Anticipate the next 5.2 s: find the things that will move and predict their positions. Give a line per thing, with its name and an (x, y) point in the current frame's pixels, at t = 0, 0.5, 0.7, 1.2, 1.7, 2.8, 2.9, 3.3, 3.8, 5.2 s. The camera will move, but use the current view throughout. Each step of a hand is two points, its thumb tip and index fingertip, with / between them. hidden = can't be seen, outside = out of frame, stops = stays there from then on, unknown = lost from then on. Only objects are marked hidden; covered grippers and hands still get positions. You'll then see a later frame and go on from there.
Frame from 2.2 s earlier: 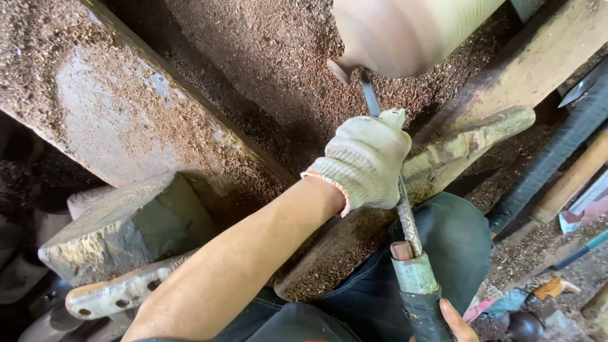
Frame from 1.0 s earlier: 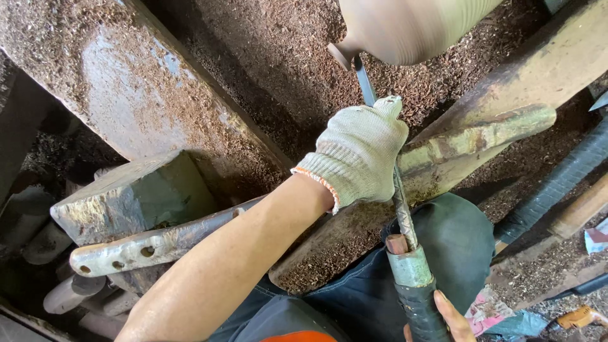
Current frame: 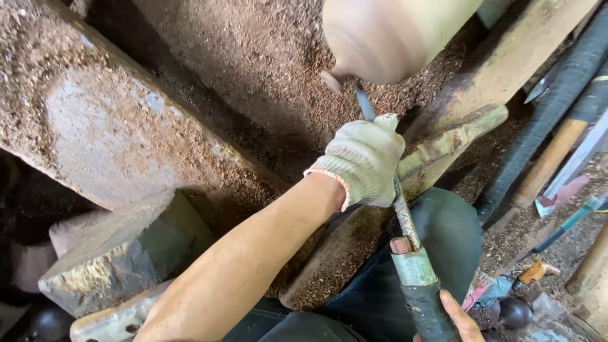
long turning chisel with black wrapped handle: (407, 226) (408, 228) (405, 215) (410, 216) (412, 215) (420, 210) (419, 212) (414, 219) (420, 211) (407, 212)
left hand: (386, 183)/(384, 161) (392, 170)/(398, 152) (386, 182)/(387, 160) (397, 186)/(391, 163) (394, 185)/(392, 165) (398, 180)/(397, 159) (399, 182)/(396, 161) (395, 188)/(396, 166) (393, 182)/(391, 161) (385, 187)/(385, 168)
right hand: (445, 294)/(422, 303) (444, 299)/(432, 296) (439, 275)/(429, 297) (442, 272)/(424, 286) (442, 275)/(425, 290) (454, 265)/(436, 288) (454, 269)/(435, 292) (447, 283)/(423, 303) (462, 274)/(441, 288) (438, 297)/(414, 307)

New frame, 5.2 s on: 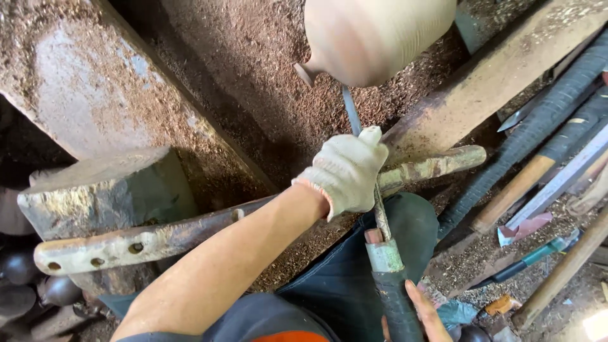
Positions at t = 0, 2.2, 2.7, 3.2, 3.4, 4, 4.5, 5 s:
long turning chisel with black wrapped handle: (382, 220) hidden hidden (390, 214) (389, 210) (393, 209) (376, 216) (395, 214)
wooden tool rest bar with three holes: (261, 209) (277, 180) (267, 188) (286, 193) stops
left hand: (363, 192)/(366, 174) (274, 195)/(281, 145) (240, 213)/(222, 176) (357, 169)/(365, 140) (360, 175)/(358, 153) (372, 176)/(371, 153) (363, 180)/(368, 157) (368, 173)/(364, 155)

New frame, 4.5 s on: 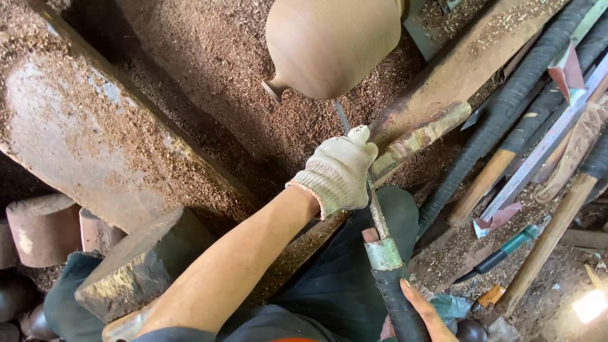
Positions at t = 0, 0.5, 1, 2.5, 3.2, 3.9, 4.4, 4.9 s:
long turning chisel with black wrapped handle: (379, 220) (390, 212) (399, 202) (386, 214) (386, 220) (399, 202) stops
left hand: (361, 189)/(362, 167) (365, 182)/(358, 165) (367, 176)/(358, 158) (364, 188)/(363, 164) (366, 193)/(364, 168) (368, 180)/(358, 162) stops

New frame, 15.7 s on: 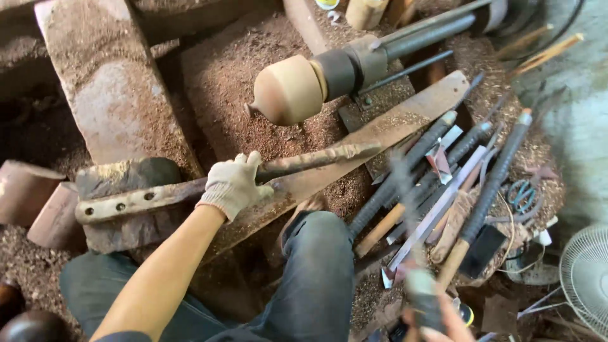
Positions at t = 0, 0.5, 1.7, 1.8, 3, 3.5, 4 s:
long turning chisel with black wrapped handle: (414, 249) (361, 203) (349, 201) (349, 201) (353, 202) (351, 201) (361, 197)
wooden tool rest bar with three holes: (233, 181) (235, 204) stops
left hand: (273, 193)/(255, 159) (338, 181)/(340, 151) (330, 164)/(331, 160) (330, 164)/(331, 160) (330, 175)/(326, 167) (329, 171)/(327, 161) (332, 174)/(328, 168)
right hand: (423, 322)/(423, 275) (399, 275)/(392, 228) (367, 269)/(364, 224) (371, 272)/(367, 227) (381, 275)/(372, 228) (380, 272)/(372, 225) (409, 264)/(387, 219)

